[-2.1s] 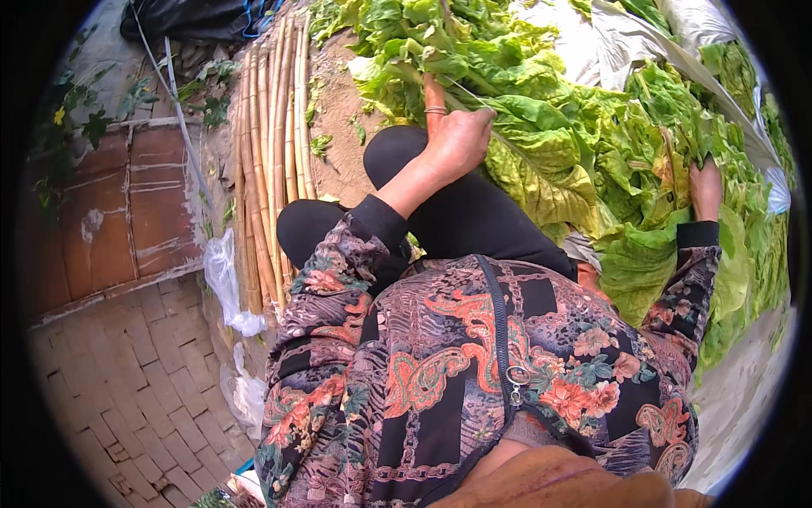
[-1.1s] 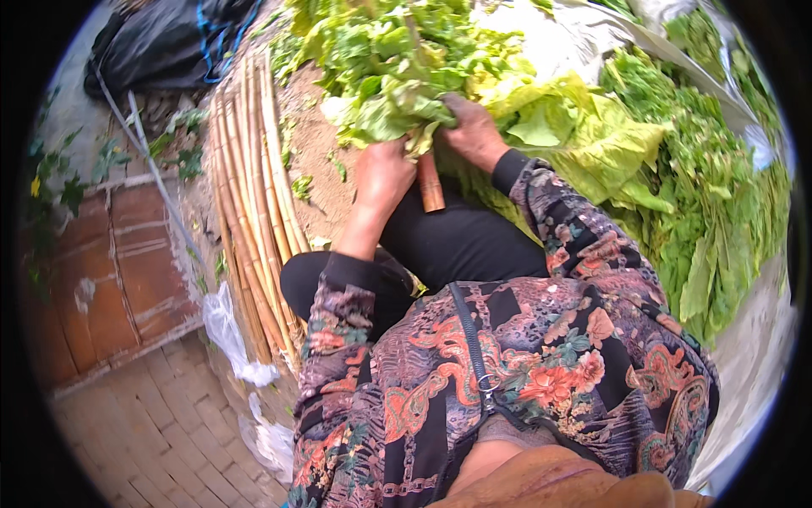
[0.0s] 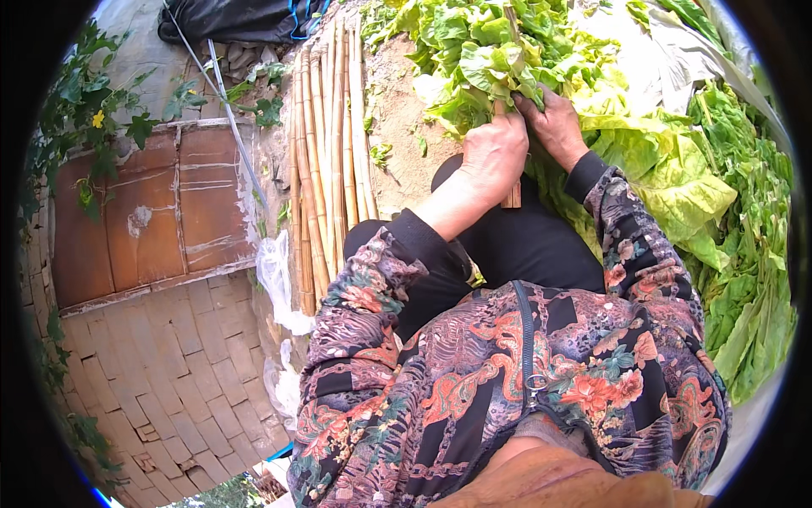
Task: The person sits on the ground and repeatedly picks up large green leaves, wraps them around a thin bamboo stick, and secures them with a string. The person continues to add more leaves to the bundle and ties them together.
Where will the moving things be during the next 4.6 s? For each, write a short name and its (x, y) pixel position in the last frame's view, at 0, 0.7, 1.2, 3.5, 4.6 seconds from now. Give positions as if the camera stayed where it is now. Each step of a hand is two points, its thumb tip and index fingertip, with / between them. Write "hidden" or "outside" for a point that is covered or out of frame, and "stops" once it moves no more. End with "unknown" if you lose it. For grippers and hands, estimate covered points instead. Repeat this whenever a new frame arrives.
bamboo stick with tied leaves: (504, 89) (509, 70) (500, 85) (494, 94) (480, 100)
bunch of yellow-green leaves: (653, 178) (678, 209) (626, 187) (626, 187) hidden
bunch of large green leaves: hidden (748, 314) (757, 282) (579, 205) (591, 207)
left hand: (512, 139)/(511, 135) (531, 143)/(532, 138) (525, 146)/(528, 139) (560, 124)/(561, 125) (526, 133)/(529, 123)
right hand: (514, 97)/(521, 91) (558, 181)/(564, 146) (753, 282)/(765, 280) (566, 151)/(564, 144) (552, 131)/(544, 123)

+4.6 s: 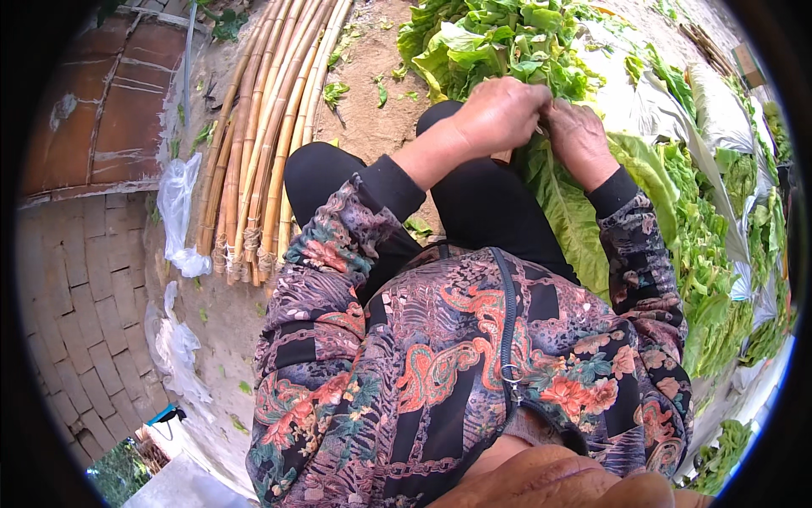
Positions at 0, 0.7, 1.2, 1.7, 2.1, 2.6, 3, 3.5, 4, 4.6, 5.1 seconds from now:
bamboo stick with tied leaves: (510, 57) (510, 57) (510, 57) (514, 56) (515, 33) (509, 15) (522, 24) (503, 37) stops
thin tying string: hidden (501, 121) (505, 136) hidden hidden hidden (484, 104) (473, 115) (461, 103) (468, 110) (449, 112)
bunch of large green leaves: (590, 203) (576, 202) (577, 204) (569, 206) (586, 194) (559, 184) stops
large yellowing leaf: hidden hidden hidden hidden (565, 127) (418, 113) (369, 153) stops
bunch of large green leaves: hidden hidden hidden hidden hidden hidden (708, 302) (708, 302) (708, 302) (708, 302) (666, 307)
left hand: (534, 113)/(538, 106) (512, 103)/(514, 103) (520, 105)/(520, 114) (539, 126)/(543, 120) (542, 108)/(544, 95) (536, 70)/(516, 61) (458, 39)/(496, 74) (475, 95)/(485, 90) (458, 76)/(469, 77) (459, 90)/(466, 87) (431, 91)/(440, 86)
right hand: (550, 124)/(546, 114) (561, 131)/(549, 114) (573, 123)/(559, 104) (567, 120)/(554, 113) (573, 138)/(572, 128) (445, 28)/(448, 39) (508, 167)/(519, 119) (700, 302)/(710, 306) (680, 260)/(686, 253) (648, 223)/(654, 217) (680, 306)/(689, 312)

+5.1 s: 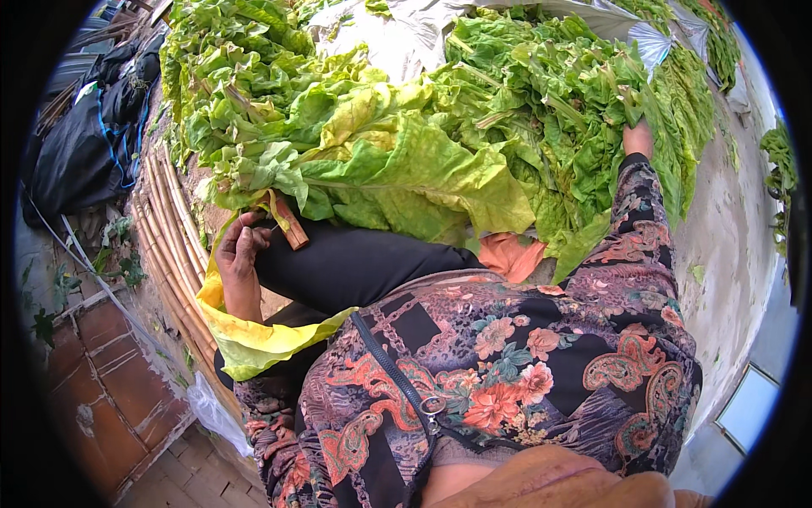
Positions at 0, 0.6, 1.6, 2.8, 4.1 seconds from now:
bamboo stick with tied leaves: (247, 133) (247, 133) (231, 148) hidden (248, 103)
bunch of large green leaves: (615, 140) (501, 149) (313, 217) (212, 165) (450, 216)
left hand: (248, 230)/(253, 215) (250, 215)/(256, 199) (290, 182)/(285, 175) (383, 145)/(373, 125) (311, 137)/(318, 133)
right hand: (628, 121)/(639, 117) (497, 83)/(498, 49) (321, 172)/(316, 164) (318, 157)/(316, 152) (326, 175)/(328, 158)

